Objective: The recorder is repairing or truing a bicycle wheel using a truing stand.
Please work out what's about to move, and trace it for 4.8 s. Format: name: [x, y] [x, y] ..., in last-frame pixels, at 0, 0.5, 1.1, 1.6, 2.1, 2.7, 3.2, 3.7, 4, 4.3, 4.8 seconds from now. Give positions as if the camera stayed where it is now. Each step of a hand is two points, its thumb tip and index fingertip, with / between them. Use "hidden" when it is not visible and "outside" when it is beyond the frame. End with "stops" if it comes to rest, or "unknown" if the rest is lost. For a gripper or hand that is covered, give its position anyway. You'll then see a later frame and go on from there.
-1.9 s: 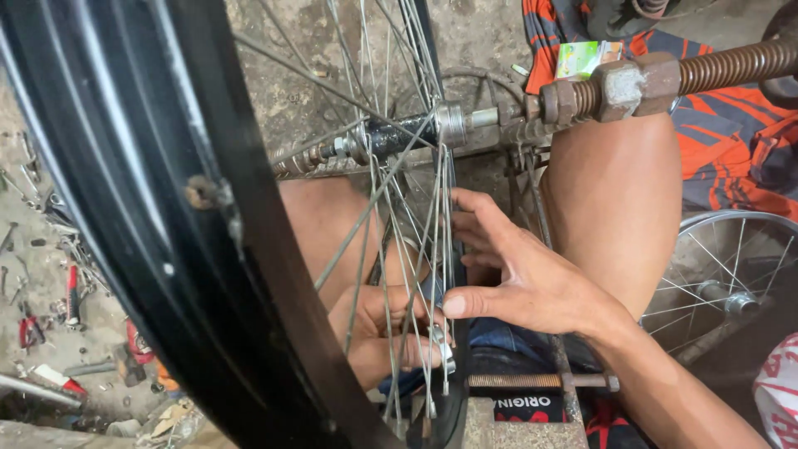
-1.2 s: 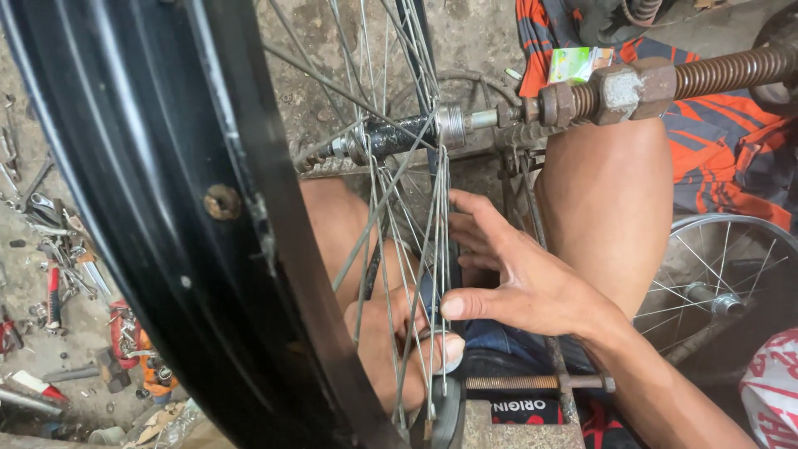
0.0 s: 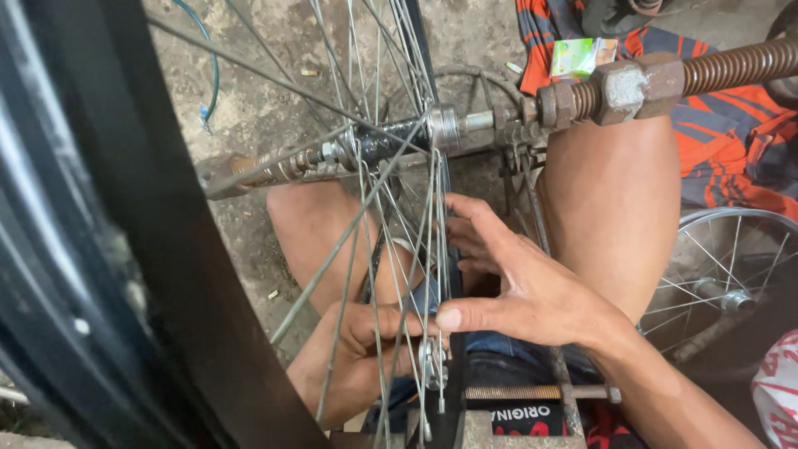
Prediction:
round silver spoke wrench: [431, 363] [442, 359] [448, 363] [447, 364] [439, 364] [391, 328] [390, 331] [416, 343] [416, 350] [421, 347] [432, 348]
left hand: [430, 361]/[445, 344] [440, 364]/[442, 342] [445, 371]/[436, 346] [448, 350]/[424, 323] [432, 366]/[422, 355] [380, 327]/[381, 320] [386, 327]/[387, 318] [409, 345]/[402, 335] [404, 350]/[402, 336] [408, 347]/[402, 340] [413, 340]/[428, 324]
right hand: [442, 325]/[438, 201] [447, 319]/[445, 198] [444, 324]/[443, 200] [445, 322]/[446, 200] [449, 324]/[447, 200] [461, 276]/[447, 221] [462, 276]/[447, 233] [453, 281]/[449, 264] [454, 291]/[445, 277] [452, 290]/[443, 280] [452, 292]/[446, 284]

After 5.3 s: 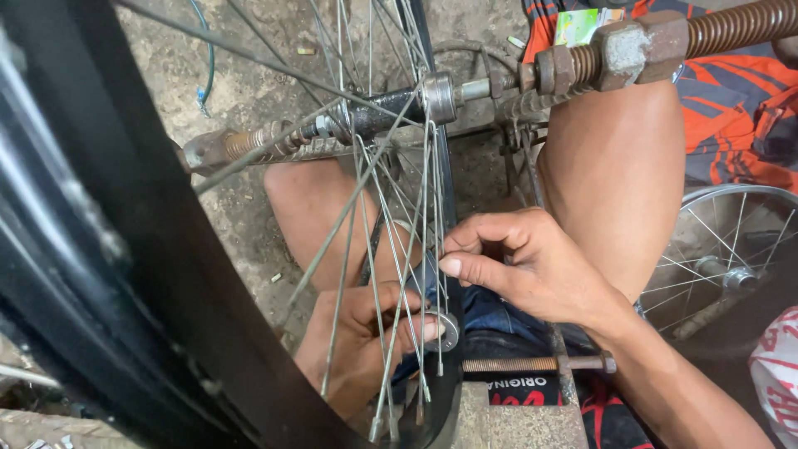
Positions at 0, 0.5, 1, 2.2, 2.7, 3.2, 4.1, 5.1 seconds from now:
round silver spoke wrench: [436, 331] [440, 331] [439, 336] [441, 336] [377, 288] [399, 299] [415, 333] [435, 339]
left hand: [434, 327]/[431, 327] [447, 333]/[424, 329] [447, 334]/[420, 332] [433, 346]/[436, 323] [372, 296]/[373, 278] [385, 301]/[390, 277] [400, 335]/[406, 312] [425, 332]/[434, 327]
right hand: [447, 265]/[445, 263] [449, 269]/[447, 264] [449, 273]/[447, 269] [452, 275]/[452, 272] [458, 275]/[454, 271] [453, 294]/[452, 284] [451, 310]/[450, 297] [450, 306]/[428, 195]

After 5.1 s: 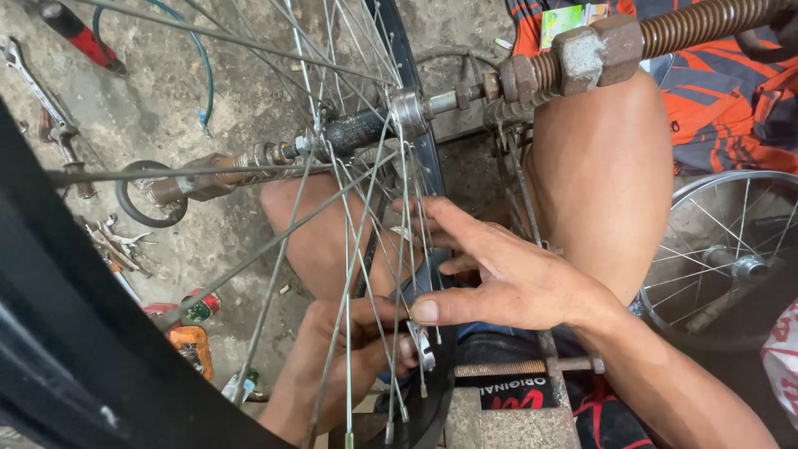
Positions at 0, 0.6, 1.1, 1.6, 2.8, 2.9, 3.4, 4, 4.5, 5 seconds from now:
round silver spoke wrench: [420, 345] [425, 337] [429, 336] [428, 334] [427, 343] [424, 343] [409, 367] [410, 341] [420, 338] [420, 344]
left hand: [410, 339]/[419, 333] [424, 340]/[413, 330] [430, 338]/[412, 322] [431, 336]/[409, 327] [434, 338]/[396, 334] [425, 342]/[391, 335] [383, 359]/[393, 349] [400, 343]/[397, 329] [406, 332]/[416, 316] [408, 356]/[424, 328]
right hand: [424, 314]/[404, 204] [421, 308]/[405, 208] [422, 308]/[408, 210] [424, 307]/[409, 218] [422, 315]/[402, 229] [424, 315]/[405, 227] [421, 309]/[405, 236] [421, 323]/[393, 257] stops

